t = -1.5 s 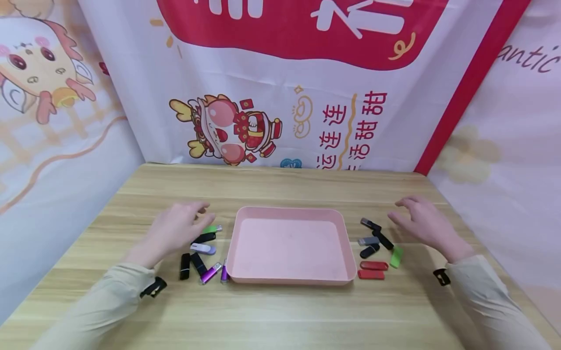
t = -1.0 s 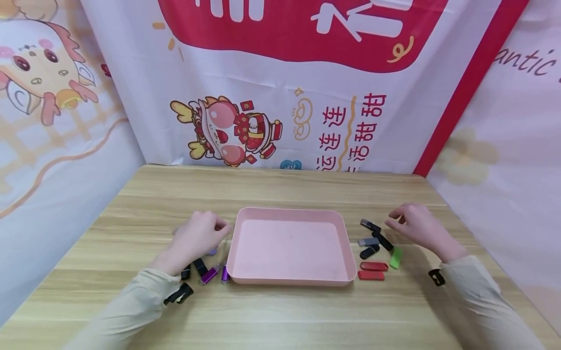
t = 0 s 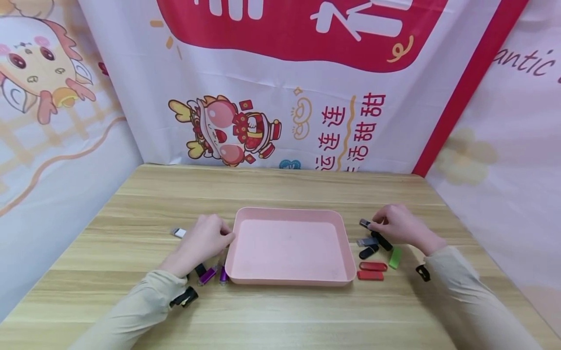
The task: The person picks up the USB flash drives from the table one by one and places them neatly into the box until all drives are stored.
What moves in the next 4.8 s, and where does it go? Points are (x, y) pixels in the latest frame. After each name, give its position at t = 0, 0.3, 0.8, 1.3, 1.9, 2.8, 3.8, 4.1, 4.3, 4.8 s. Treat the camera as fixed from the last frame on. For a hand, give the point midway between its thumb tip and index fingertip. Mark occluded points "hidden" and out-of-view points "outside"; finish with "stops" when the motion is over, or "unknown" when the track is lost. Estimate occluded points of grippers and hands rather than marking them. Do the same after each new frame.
black USB drive with translucent cap: (368, 225) (368, 225) (367, 225) (365, 214) (334, 212) (324, 227) stops
right hand: (366, 226) (365, 226) (365, 230) (364, 221) (331, 218) (321, 226) (332, 215) (347, 210) (357, 209) (375, 222)

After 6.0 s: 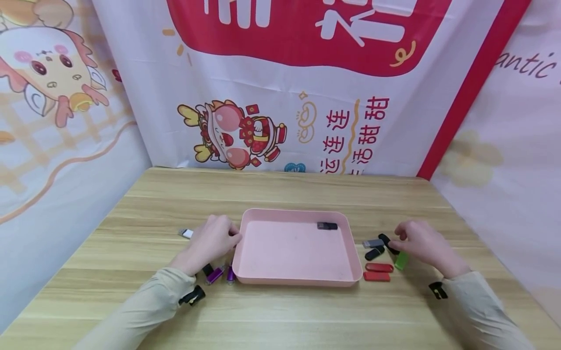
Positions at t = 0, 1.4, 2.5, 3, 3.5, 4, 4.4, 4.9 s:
solid black USB drive: (388, 243) (388, 241) (386, 229) (377, 225) (356, 219) (334, 227) (330, 232) (328, 231)
right hand: (387, 240) (385, 246) (382, 231) (373, 227) (353, 223) (330, 229) (327, 234) (326, 234)

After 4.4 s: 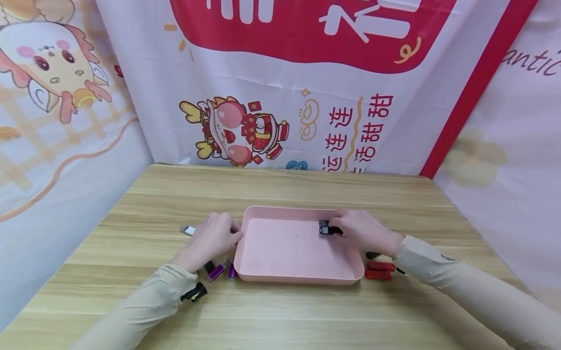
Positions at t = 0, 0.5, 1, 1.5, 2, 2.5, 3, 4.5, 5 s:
right hand: (329, 232) (328, 233) (331, 232) (346, 222) (366, 227) (386, 231) (399, 251) (397, 260) (396, 259)

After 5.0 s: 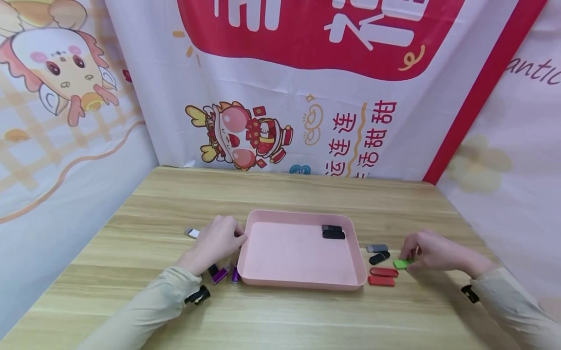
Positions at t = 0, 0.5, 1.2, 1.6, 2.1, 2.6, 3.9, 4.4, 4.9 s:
green USB drive: (403, 263) (401, 259) (399, 248) (388, 234) (374, 223) (358, 220) (339, 240) (338, 242) (335, 241)
right hand: (399, 264) (398, 262) (396, 251) (385, 239) (369, 228) (354, 225) (334, 243) (331, 246) (330, 245)

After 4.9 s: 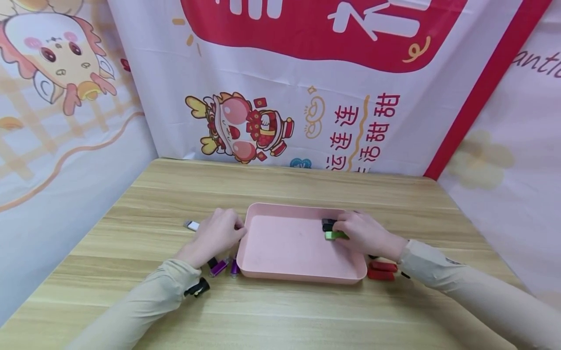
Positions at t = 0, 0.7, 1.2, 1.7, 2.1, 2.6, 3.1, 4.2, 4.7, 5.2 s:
right hand: (330, 239) (329, 237) (345, 221) (368, 216) (375, 222) (375, 226) (374, 230) (372, 239) (369, 243) (368, 245)

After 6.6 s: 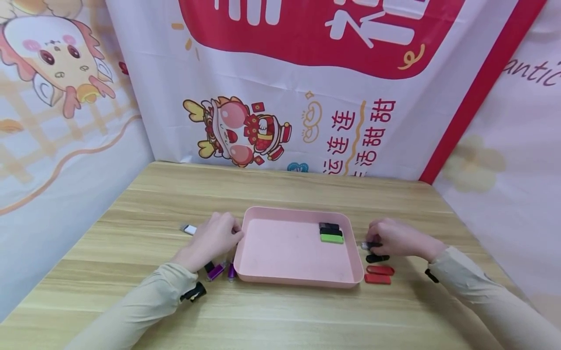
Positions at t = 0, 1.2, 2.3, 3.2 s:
gray USB drive with silver plug: (372, 245) (369, 220) (333, 238) (331, 244)
right hand: (365, 247) (360, 225) (329, 242) (326, 247)

